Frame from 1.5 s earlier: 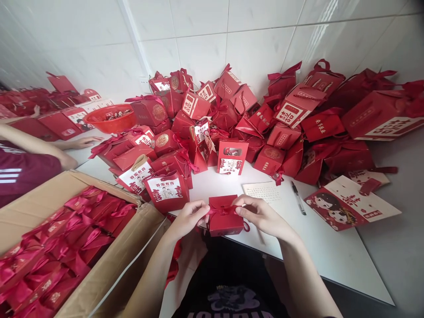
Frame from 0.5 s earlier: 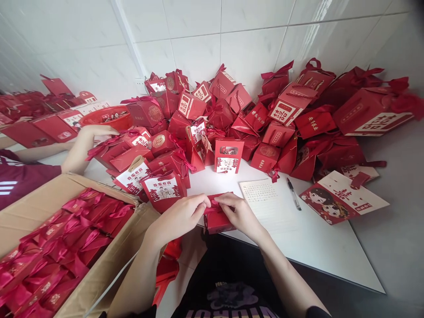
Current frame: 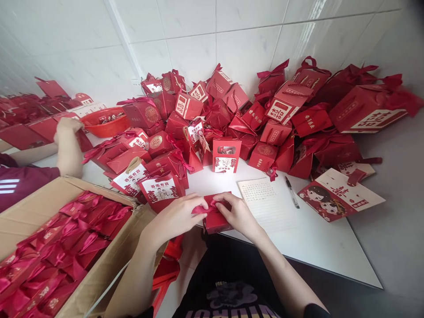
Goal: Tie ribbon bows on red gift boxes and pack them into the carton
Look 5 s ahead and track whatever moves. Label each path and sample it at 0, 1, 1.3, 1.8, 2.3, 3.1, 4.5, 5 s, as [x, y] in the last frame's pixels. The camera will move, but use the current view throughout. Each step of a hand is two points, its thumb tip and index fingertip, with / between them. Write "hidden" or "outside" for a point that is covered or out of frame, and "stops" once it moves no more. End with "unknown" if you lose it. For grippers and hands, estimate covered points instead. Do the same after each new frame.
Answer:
left hand: [203, 214]/[208, 212] [216, 192]/[215, 193] [212, 198]/[214, 201] [214, 203]/[217, 207] [212, 202]/[214, 204] [215, 202]/[215, 200] [208, 210]/[209, 211] [210, 217]/[208, 222]
right hand: [218, 204]/[212, 202] [218, 204]/[217, 196] [218, 203]/[218, 199] [219, 202]/[221, 201] [222, 204]/[218, 206] [223, 209]/[222, 210] [245, 207]/[238, 208] [230, 206]/[237, 219]

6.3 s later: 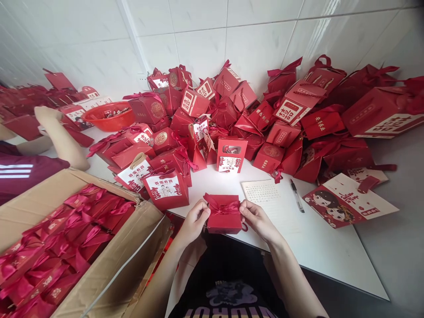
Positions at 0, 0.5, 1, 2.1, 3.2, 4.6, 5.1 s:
red gift box with satin ribbon: [224, 215] [228, 221] [228, 221] [228, 218] [226, 214] [209, 211] [215, 212]
left hand: [210, 208]/[204, 218] [221, 212]/[222, 214] [221, 213]/[222, 215] [221, 212]/[224, 212] [213, 209]/[206, 221] [192, 210]/[189, 200] [197, 208]/[195, 204]
right hand: [240, 207]/[245, 217] [212, 197]/[211, 199] [208, 194]/[208, 197] [227, 184]/[233, 189] [236, 207]/[246, 219] [238, 219]/[240, 215] [218, 230]/[226, 188]

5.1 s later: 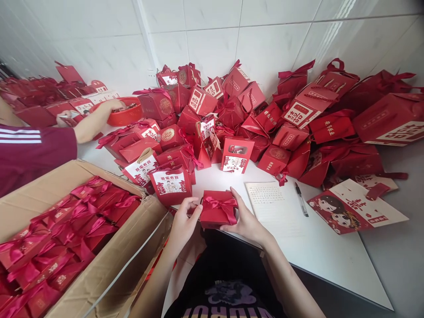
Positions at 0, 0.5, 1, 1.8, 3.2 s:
red gift box with satin ribbon: [219, 209] [223, 207] [236, 199] [250, 195] [193, 220]
left hand: [201, 205]/[199, 201] [215, 236]/[218, 239] [215, 195]/[210, 193] [260, 226]/[269, 232] [110, 295]/[78, 236]
right hand: [221, 228]/[231, 186] [225, 224]/[237, 186] [238, 214]/[255, 177] [247, 212]/[284, 171] [205, 234]/[205, 190]

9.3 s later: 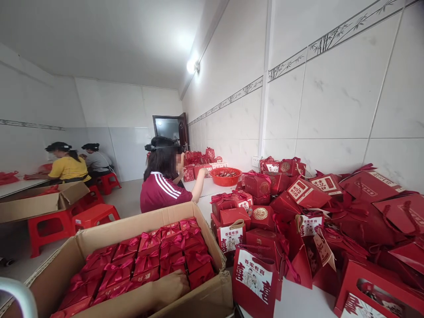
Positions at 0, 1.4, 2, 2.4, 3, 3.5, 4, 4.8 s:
red gift box with white cartoon panel: [256, 280] [255, 277] [264, 286] [266, 290] [264, 293] [265, 292] [263, 290] [265, 293]

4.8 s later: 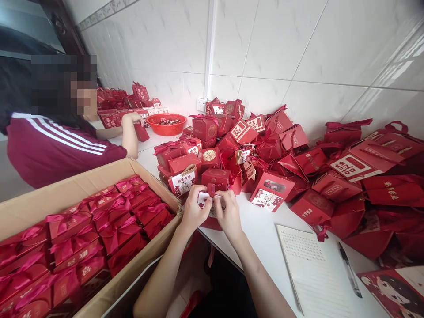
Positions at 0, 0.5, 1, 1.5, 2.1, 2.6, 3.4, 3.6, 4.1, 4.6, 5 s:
left hand: [208, 197]/[207, 192] [207, 196]/[210, 195] [206, 198]/[210, 195] [209, 196]/[211, 196] [210, 195]/[210, 197] [206, 197]/[209, 200] [210, 196]/[212, 197] [210, 196]/[212, 198] [213, 191]/[212, 190] [210, 195]/[219, 189] [211, 197]/[220, 188]
right hand: [217, 197]/[213, 196] [219, 196]/[214, 197] [219, 196]/[214, 199] [218, 197]/[214, 200] [217, 197]/[214, 202] [211, 193]/[209, 193] [214, 187]/[213, 192] [219, 192]/[218, 186] [218, 198]/[216, 196] stops

